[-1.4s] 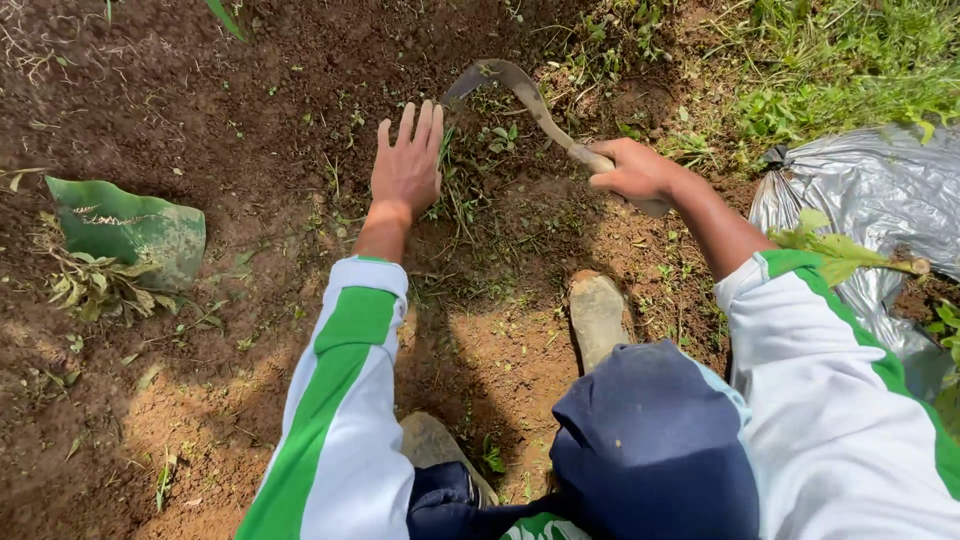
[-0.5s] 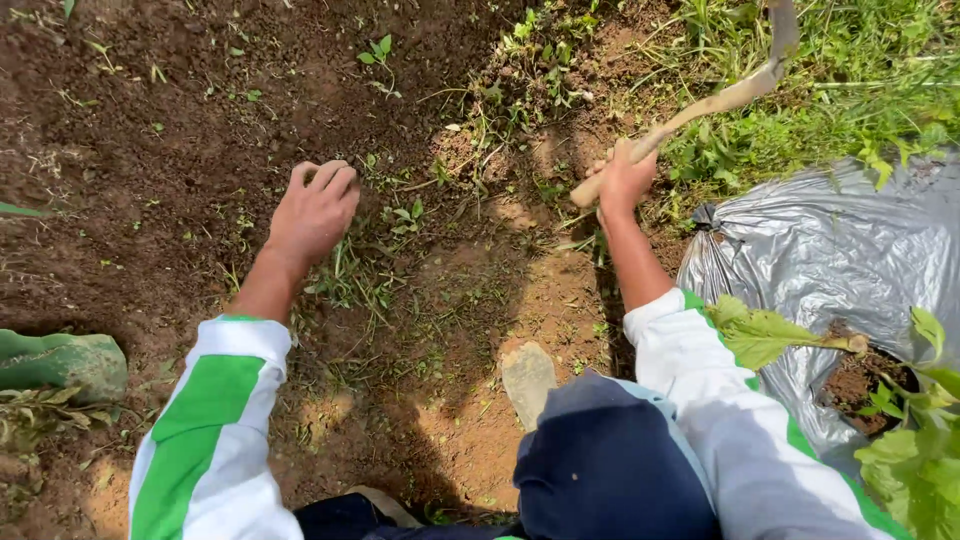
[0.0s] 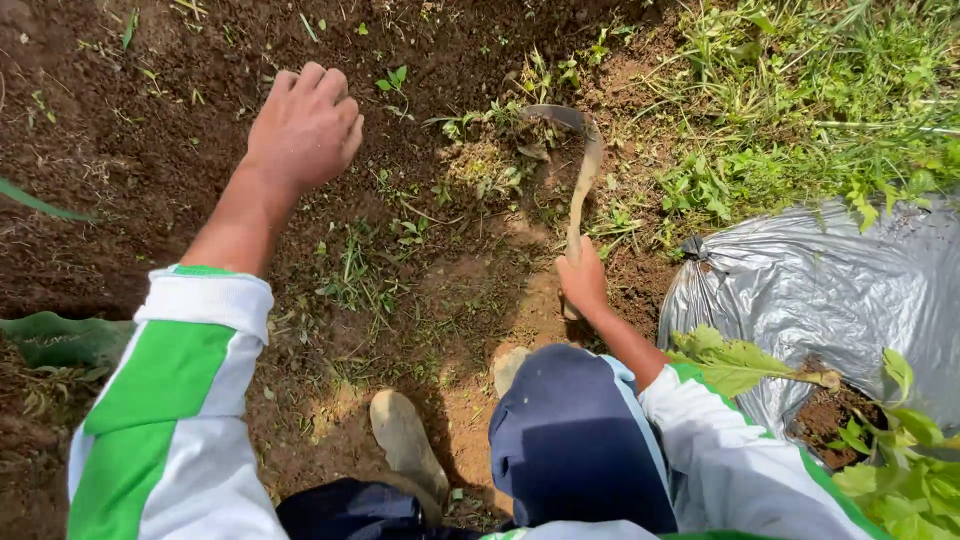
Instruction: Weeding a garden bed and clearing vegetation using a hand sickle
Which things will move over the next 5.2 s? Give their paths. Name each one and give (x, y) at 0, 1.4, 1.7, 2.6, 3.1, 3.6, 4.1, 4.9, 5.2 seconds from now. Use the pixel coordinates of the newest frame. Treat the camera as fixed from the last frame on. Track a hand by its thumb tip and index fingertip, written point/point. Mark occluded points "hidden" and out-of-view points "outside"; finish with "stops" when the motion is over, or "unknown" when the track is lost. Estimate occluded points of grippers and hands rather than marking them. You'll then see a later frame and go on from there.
hand sickle with wooden handle: (585, 180) (640, 169) (657, 113) (595, 167) (567, 152) (691, 133) (621, 139) (692, 151) (542, 191)
left hand: (366, 122)/(340, 124) (401, 187)/(400, 178) stops
right hand: (561, 256)/(563, 255) (594, 221)/(604, 216) (598, 160)/(610, 153) (557, 217)/(564, 209) (539, 195)/(544, 191) (612, 161)/(639, 165) (578, 187)/(587, 187) (614, 179)/(635, 180) (513, 248)/(518, 242)

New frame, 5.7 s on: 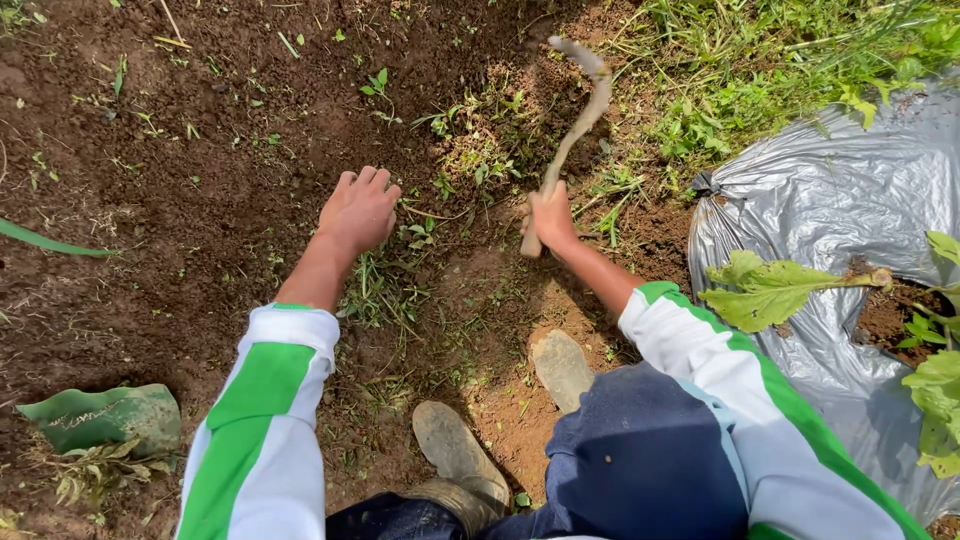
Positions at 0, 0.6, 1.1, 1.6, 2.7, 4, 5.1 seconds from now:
hand sickle with wooden handle: (573, 137) (604, 114) (557, 165) (500, 225) (590, 128) (590, 63) (619, 46)
left hand: (390, 211)/(386, 203) (386, 208)/(381, 201) (381, 210)/(379, 205) (379, 210)/(378, 201) (386, 169)/(388, 166) (358, 226)/(356, 222) (329, 237)/(330, 256)
right hand: (532, 196)/(539, 187) (545, 169)/(559, 163) (540, 232)/(546, 226) (509, 281)/(510, 275) (636, 146)/(630, 131) (649, 96)/(656, 97) (661, 69)/(677, 82)

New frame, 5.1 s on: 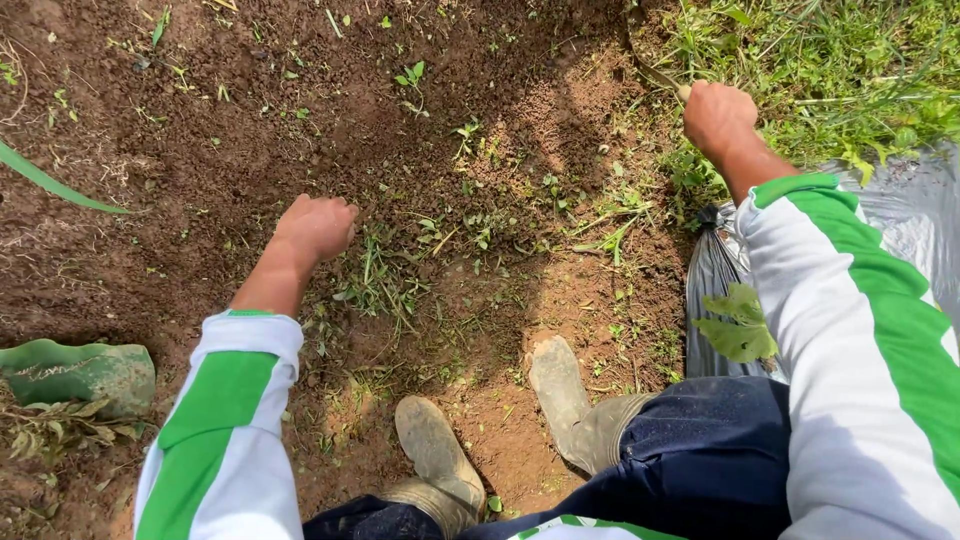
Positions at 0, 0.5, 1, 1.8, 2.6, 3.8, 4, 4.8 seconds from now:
hand sickle with wooden handle: (654, 73) (570, 220) (660, 145) (654, 164) (580, 212) (553, 185) (460, 229) (372, 266)
left hand: (343, 219)/(341, 239) (384, 199)/(381, 199) (381, 200)/(378, 201) (378, 206)/(374, 197) (369, 204)/(363, 203) (356, 212)/(350, 209) (290, 223)/(286, 224) (268, 188)/(276, 199)
right hand: (692, 101)/(705, 117) (610, 234)/(613, 252) (686, 195)/(694, 190) (697, 202)/(712, 197) (611, 256)/(618, 251) (592, 239)/(598, 214) (529, 259)/(526, 232) (403, 261)/(408, 235)

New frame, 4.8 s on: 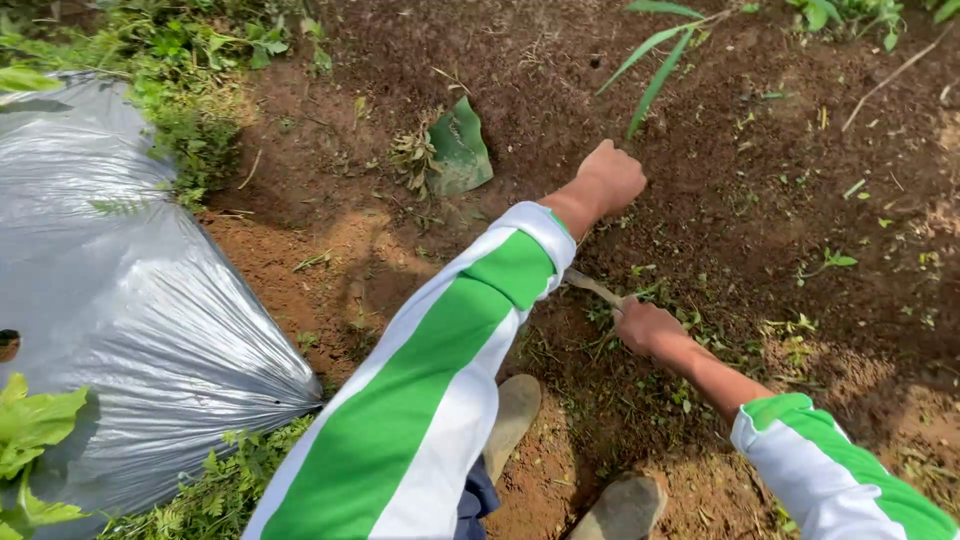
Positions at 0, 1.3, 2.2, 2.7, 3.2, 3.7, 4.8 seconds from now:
hand sickle with wooden handle: (591, 285) (649, 292) (627, 366) (732, 417) (602, 375) (714, 398) (704, 435)
bunch of cut weeds: (630, 327) (666, 360) (706, 366) (736, 363) (721, 350) (735, 351) (742, 357)
left hand: (624, 182)/(616, 190) (584, 188)/(577, 199) (599, 220)/(605, 212) (611, 222)/(612, 218) (599, 210)/(598, 213) (603, 230)/(607, 230) (626, 246)/(636, 232)
right hand: (613, 307)/(631, 302) (666, 328)/(690, 334) (665, 394)/(679, 425) (767, 440)/(799, 491) (651, 398)/(672, 425) (752, 417)/(783, 475) (776, 488)/(809, 529)

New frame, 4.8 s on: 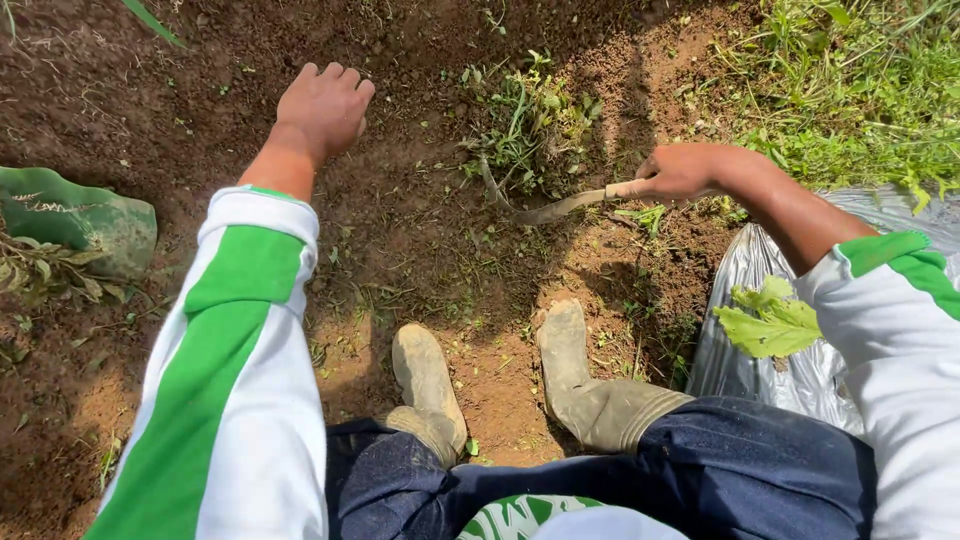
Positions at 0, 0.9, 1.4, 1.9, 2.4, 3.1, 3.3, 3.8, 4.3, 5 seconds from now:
hand sickle with wooden handle: (562, 207) (579, 185) (565, 180) (529, 171) (516, 162) (409, 158) (382, 170) (398, 171) (446, 185) hidden
bunch of cut weeds: (530, 125) (544, 121) (545, 123) (530, 90) (517, 91) (373, 109) (339, 122) (365, 116) (400, 105) hidden
left hand: (367, 119)/(362, 97) (509, 110)/(512, 67) (523, 144)/(515, 79) (531, 150)/(524, 80) (520, 144)/(507, 75) (409, 156)/(360, 89) (377, 158)/(320, 102) (389, 155)/(339, 99) (434, 159)/(377, 103) unknown
right hand: (630, 194)/(668, 199) (535, 218)/(544, 220) (534, 214)/(538, 214) (496, 203)/(501, 204) (479, 205)/(492, 202) (397, 229)/(406, 219) (377, 238)/(385, 233) (391, 232)/(403, 224) (437, 251)/(452, 239) unknown

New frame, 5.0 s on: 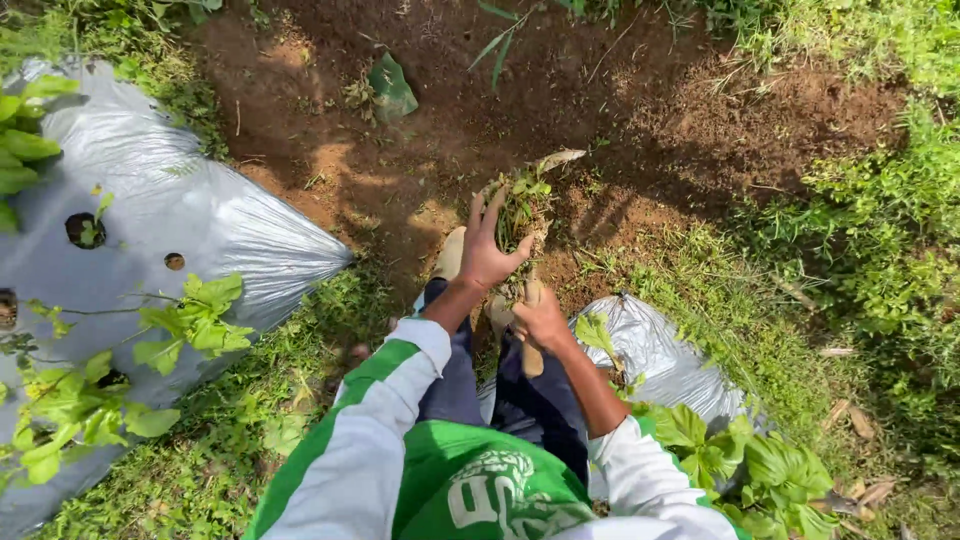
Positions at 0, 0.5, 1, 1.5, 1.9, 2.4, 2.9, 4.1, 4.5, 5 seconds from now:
hand sickle with wooden handle: (535, 252) (487, 287) (450, 254) (438, 231) (340, 204) (245, 104) outside outside outside outside
bunch of cut weeds: (521, 210) (460, 243) (428, 193) (422, 161) (306, 131) (199, 42) outside hidden hidden hidden
left hand: (533, 242)/(504, 191) (474, 257)/(430, 215) (439, 216)/(398, 165) (430, 195)/(400, 132) (332, 162)/(285, 110) (237, 72)/(183, 23) outside outside outside outside
right hand: (511, 311)/(520, 304) (482, 353)/(494, 347) (429, 315)/(448, 318) (410, 290)/(422, 289) (329, 268)/(342, 266) (254, 174)/(259, 160) (173, 26)/outside outside outside outside

